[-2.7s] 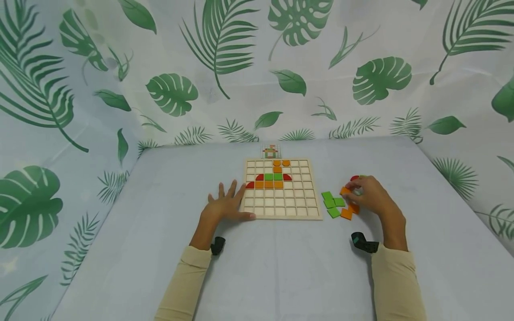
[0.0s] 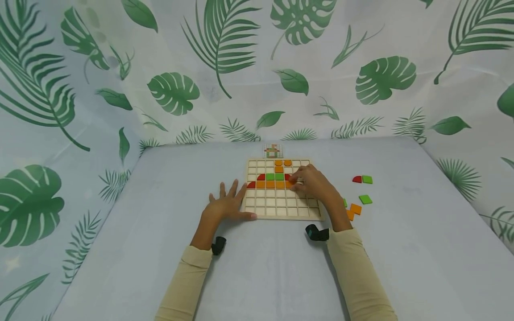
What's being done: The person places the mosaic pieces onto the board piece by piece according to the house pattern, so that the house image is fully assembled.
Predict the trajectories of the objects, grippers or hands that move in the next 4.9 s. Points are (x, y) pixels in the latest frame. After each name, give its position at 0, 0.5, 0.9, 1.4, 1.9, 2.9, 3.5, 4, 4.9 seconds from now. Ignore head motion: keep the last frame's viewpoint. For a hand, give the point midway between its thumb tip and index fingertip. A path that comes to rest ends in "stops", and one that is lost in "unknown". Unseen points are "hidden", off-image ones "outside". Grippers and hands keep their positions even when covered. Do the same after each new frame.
red quarter-circle tile: (357, 179) (357, 179) (357, 179) (357, 179) (358, 180) (352, 181) (348, 182) (347, 181) (313, 178)
right hand: (299, 186) (302, 183) (312, 180) (344, 179) (366, 182) (359, 183) (352, 184) (350, 185) (317, 181)

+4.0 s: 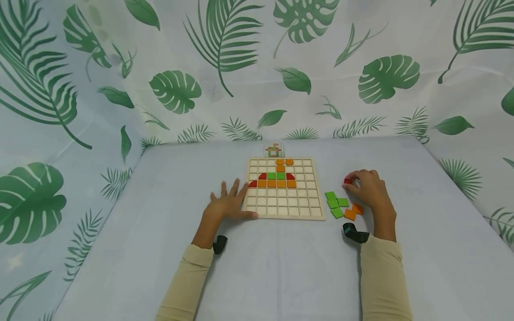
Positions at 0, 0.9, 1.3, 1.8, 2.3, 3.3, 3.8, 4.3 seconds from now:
red quarter-circle tile: (349, 181) (314, 177) (305, 181) (301, 183) stops
right hand: (352, 185) (319, 180) (309, 183) (306, 184) (307, 185) (311, 183) (328, 179) (356, 178)

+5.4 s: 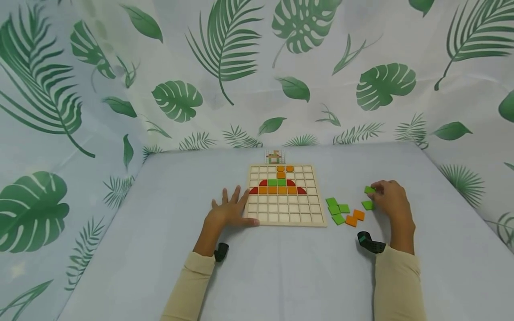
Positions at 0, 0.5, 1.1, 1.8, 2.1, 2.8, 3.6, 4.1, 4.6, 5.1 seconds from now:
green square tile: (369, 190) (367, 189) (349, 183) (314, 186) (300, 187) (270, 196) (263, 198) stops
right hand: (379, 192) (376, 192) (358, 185) (323, 186) (309, 188) (279, 196) (272, 199) (271, 199) (274, 198) (285, 194)

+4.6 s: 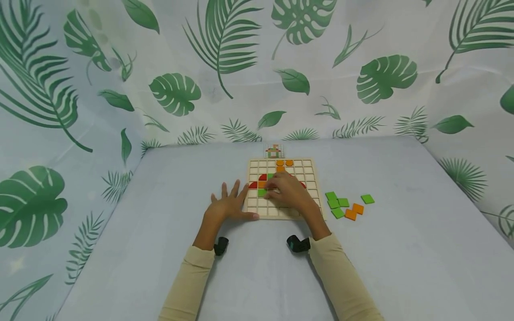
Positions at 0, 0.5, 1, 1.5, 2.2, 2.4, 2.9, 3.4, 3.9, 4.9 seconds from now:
green square tile: (331, 195) (331, 195) (331, 195) (331, 195) (330, 196) (330, 196) (329, 193) (328, 192) (326, 190) (296, 189)
right hand: (273, 192) (285, 188) (308, 185) (330, 186) (340, 193) (340, 194) (341, 192) (335, 192) (333, 192) (302, 192)

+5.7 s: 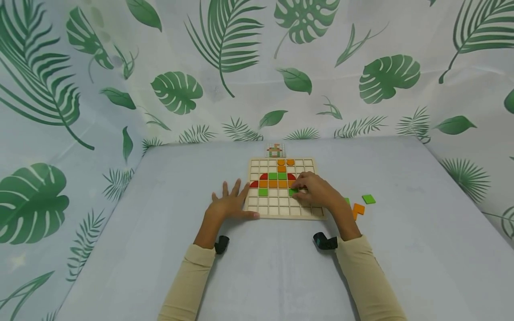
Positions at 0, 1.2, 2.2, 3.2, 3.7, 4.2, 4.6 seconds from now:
green square tile: hidden hidden (333, 204) (332, 198) (330, 195) (316, 193) (292, 197)
right hand: (300, 193) (306, 191) (336, 202) (340, 200) (338, 197) (323, 195) (299, 198)

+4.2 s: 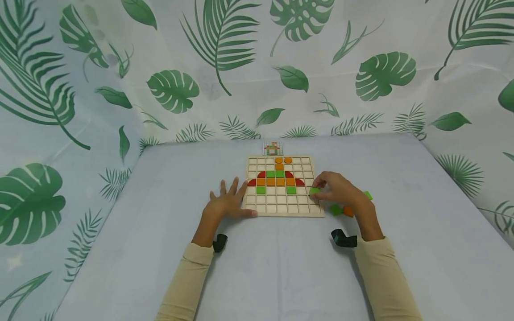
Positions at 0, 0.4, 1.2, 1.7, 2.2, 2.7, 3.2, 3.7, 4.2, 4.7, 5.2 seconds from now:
green square tile: (314, 191) (290, 194) (263, 198) stops
right hand: (321, 192) (297, 196) (271, 199) (268, 200) (269, 200) (275, 196) (301, 187) (328, 187) (343, 195) stops

